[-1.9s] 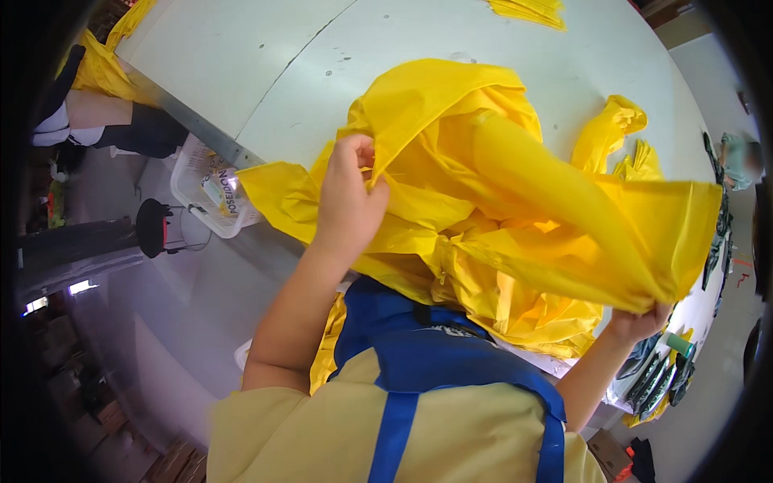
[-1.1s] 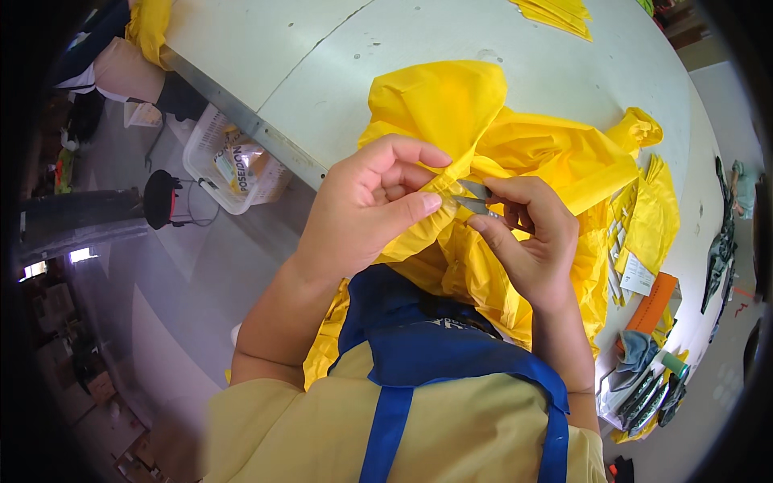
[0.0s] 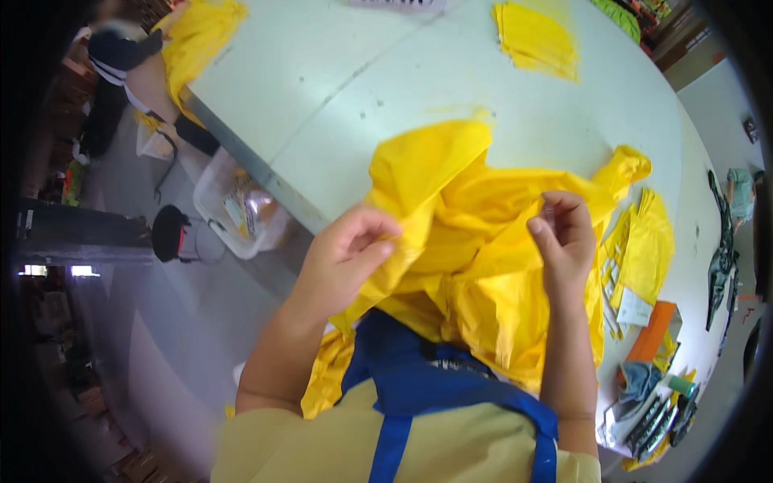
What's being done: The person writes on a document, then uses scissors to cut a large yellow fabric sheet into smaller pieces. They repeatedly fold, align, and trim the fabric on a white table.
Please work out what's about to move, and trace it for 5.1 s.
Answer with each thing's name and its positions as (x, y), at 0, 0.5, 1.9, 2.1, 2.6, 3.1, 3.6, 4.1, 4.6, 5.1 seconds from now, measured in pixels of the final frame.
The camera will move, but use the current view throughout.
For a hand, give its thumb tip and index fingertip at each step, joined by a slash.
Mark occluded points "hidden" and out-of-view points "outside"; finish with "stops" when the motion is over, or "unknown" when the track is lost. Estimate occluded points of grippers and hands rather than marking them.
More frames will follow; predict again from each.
yellow raincoat: (471, 248) (428, 226) (500, 277) (528, 296) (573, 214) (552, 214) (545, 218) (545, 219) (534, 217) (522, 210)
metal thread snips: hidden hidden (611, 364) (610, 363) (605, 359) (636, 361) (591, 339) (581, 335) (587, 333) (587, 326)
left hand: (385, 247)/(389, 229) (259, 196)/(257, 177) (573, 244)/(587, 225) (611, 279)/(613, 261) (576, 301)/(585, 303) (559, 315)/(567, 319) (559, 318)/(568, 322) (558, 316)/(562, 318) (558, 312)/(560, 314) (577, 286)/(583, 293)
right hand: (526, 220)/(544, 198) (551, 218)/(556, 217) (585, 366)/(585, 349) (577, 349)/(574, 329) (585, 325)/(602, 310) (595, 358)/(608, 336) (575, 346)/(601, 324) (569, 343)/(594, 321) (572, 342)/(602, 320) (563, 332)/(598, 314)

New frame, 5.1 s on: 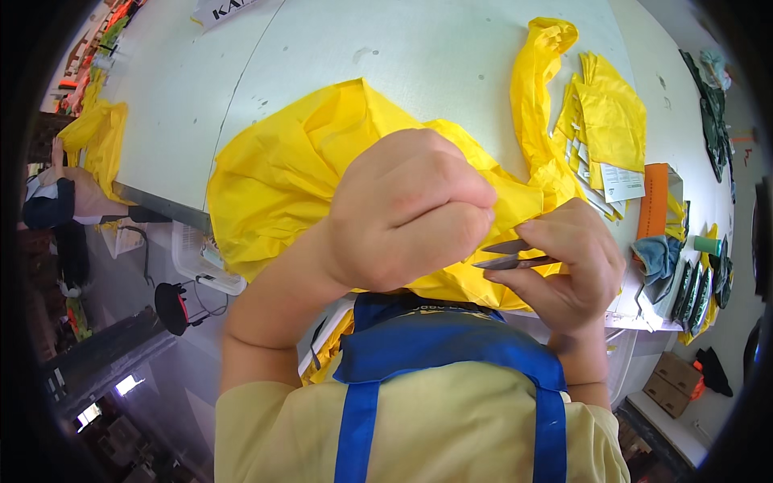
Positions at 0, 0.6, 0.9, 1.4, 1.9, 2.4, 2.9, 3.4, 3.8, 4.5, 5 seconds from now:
yellow raincoat: (332, 163) (351, 156) (355, 159) (353, 156) (434, 216) (464, 217) (550, 205) (460, 194) (433, 187) (494, 182) (497, 174)
metal thread snips: (515, 255) (510, 255) (508, 260) (541, 263) (638, 232) (678, 216) (698, 207) (500, 268) (575, 334) (420, 168) (634, 269)
left hand: (471, 211)/(473, 221) (466, 215)/(470, 222) (469, 219)/(472, 227) (454, 209)/(461, 210) (363, 239)/(357, 231) (268, 185)/(257, 161) (256, 17)/(289, 19) (357, 67)/(362, 47) (339, 100)/(343, 67) (355, 147)/(346, 91) outside
right hand: (487, 270)/(521, 235) (480, 275)/(512, 236) (480, 285)/(508, 242) (499, 296)/(532, 240) (617, 266)/(618, 259) (573, 277)/(580, 263) (695, 210)/(700, 204) (500, 275)/(501, 264) (577, 336)/(576, 330) (406, 174)/(415, 173) (623, 270)/(621, 281)

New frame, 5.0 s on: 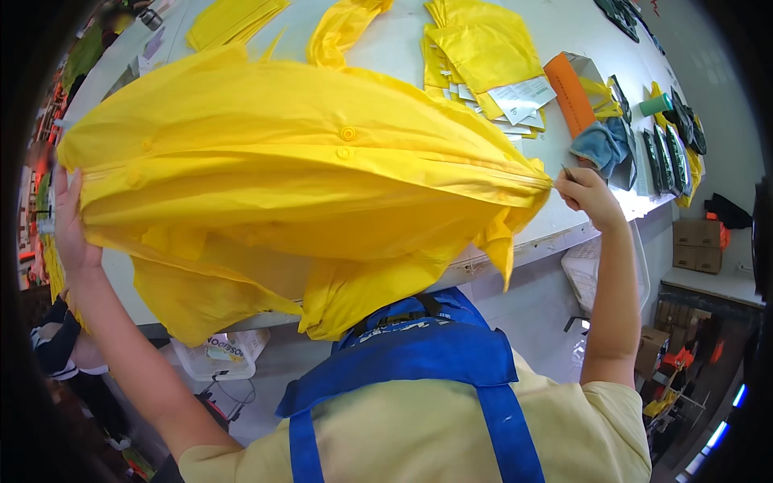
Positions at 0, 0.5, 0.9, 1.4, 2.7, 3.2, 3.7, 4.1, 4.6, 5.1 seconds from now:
yellow raincoat: (314, 187) (319, 197) (335, 204) (368, 203) (349, 214) (353, 220) (353, 215) (360, 218) (340, 223) (306, 223)
metal thread snips: (569, 176) (548, 200) (535, 206) (520, 212) (546, 185) (497, 198) (433, 216) (433, 219) (435, 220) (289, 310)
left hand: (75, 172)/(79, 147) (85, 168)/(88, 152) (224, 223)/(204, 208) (379, 242)/(379, 214) (390, 236)/(383, 231) (306, 264)/(301, 257) (338, 250)/(332, 247) (338, 253)/(329, 248) (277, 291)/(269, 281) (282, 334)/(271, 321)
right hand: (557, 184)/(561, 196) (536, 200)/(541, 204) (548, 234)/(553, 237) (515, 222)/(518, 216) (542, 198)/(545, 192) (517, 184)/(518, 182) (428, 228)/(432, 221) (431, 233)/(437, 225) (430, 230)/(436, 223) (292, 309)/(275, 311)

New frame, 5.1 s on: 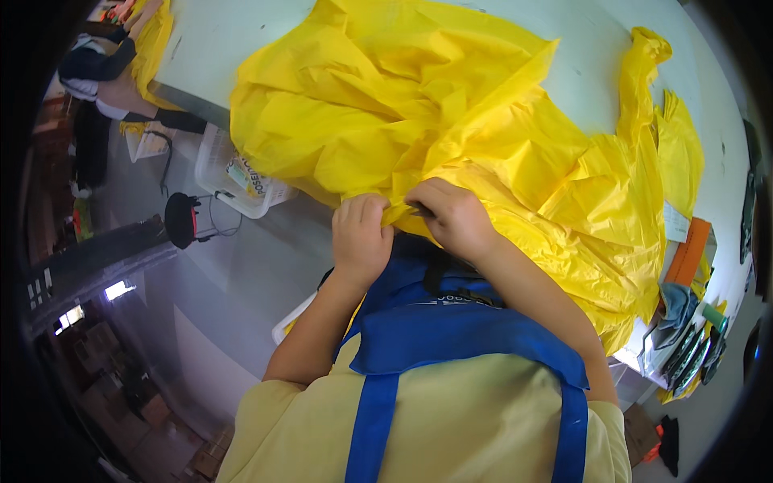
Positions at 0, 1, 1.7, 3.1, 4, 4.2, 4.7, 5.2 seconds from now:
yellow raincoat: (465, 145) (484, 152) (495, 149) (492, 129) (491, 117) (493, 111) (490, 141) (512, 145)
metal thread snips: (423, 209) (513, 215) (509, 229) hidden hidden hidden hidden (607, 193)
left hand: (380, 221)/(385, 202) (475, 160)/(467, 148) (468, 217)/(458, 189) (290, 56)/(275, 31) (267, 20)/(274, 22) (239, 50)/(241, 51) (433, 119)/(442, 83) (493, 127)/(510, 100)
right hand: (424, 210)/(410, 198) (486, 198)/(497, 188) (489, 220)/(498, 209) (587, 291)/(579, 280) (646, 336)/(651, 326) (637, 321)/(636, 312) (571, 167)/(577, 164) (592, 180)/(592, 188)

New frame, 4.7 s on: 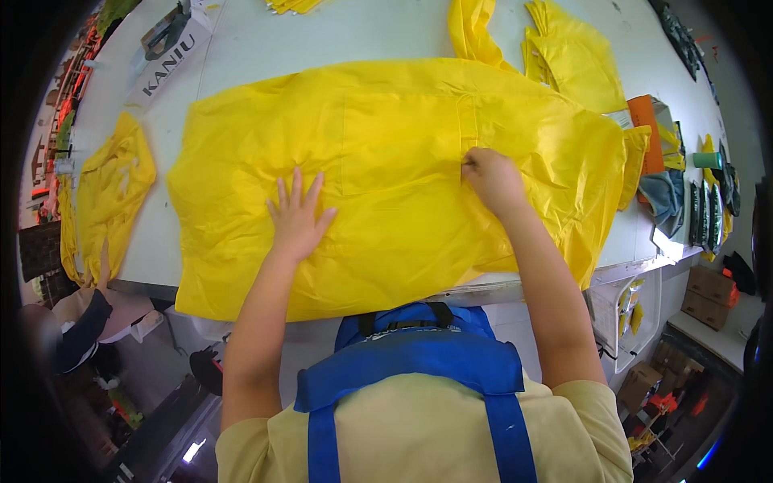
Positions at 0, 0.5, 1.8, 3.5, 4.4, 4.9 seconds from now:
yellow raincoat: (393, 187) (409, 181) (408, 172) (405, 160) stops
metal thread snips: hidden (517, 166) hidden (492, 158) (475, 220) (478, 211)
left hand: (330, 213)/(316, 177) (373, 195)/(371, 160) (440, 200)/(436, 193) (447, 196)/(448, 192) (445, 201)/(445, 197) (456, 195)/(455, 189)
right hand: (469, 168)/(475, 158) (495, 167)/(501, 173) (525, 183)/(527, 179) (477, 158)/(476, 161) (486, 203)/(461, 219) (490, 197)/(463, 207)

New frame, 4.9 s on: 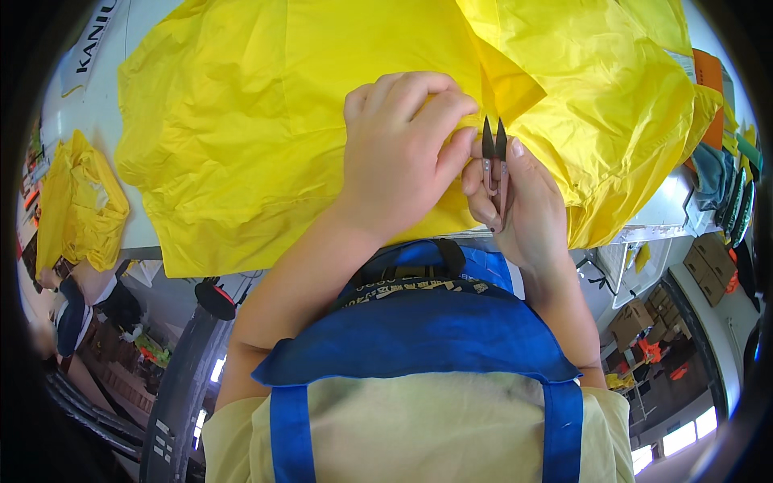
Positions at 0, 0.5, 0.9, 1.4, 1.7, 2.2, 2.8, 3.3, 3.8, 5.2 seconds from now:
yellow raincoat: (380, 70) (383, 72) (375, 86) (344, 114) (344, 112) (345, 109) (378, 110) (313, 124) (253, 174) hidden
metal thread snips: (495, 159) (502, 146) (498, 140) (507, 146) (502, 148) (522, 148) hidden hidden hidden hidden
left hand: (460, 129)/(460, 122) (463, 123)/(459, 119) (473, 137)/(467, 131) (475, 148)/(468, 144) unknown
right hand: (517, 139)/(472, 149) (489, 156)/(507, 147) (491, 149)/(509, 137) (497, 157)/(515, 142) (493, 159)/(515, 143) (516, 161)/(528, 149) (562, 260)/(553, 259) (605, 209)/(602, 192) (626, 204)/(620, 184) unknown

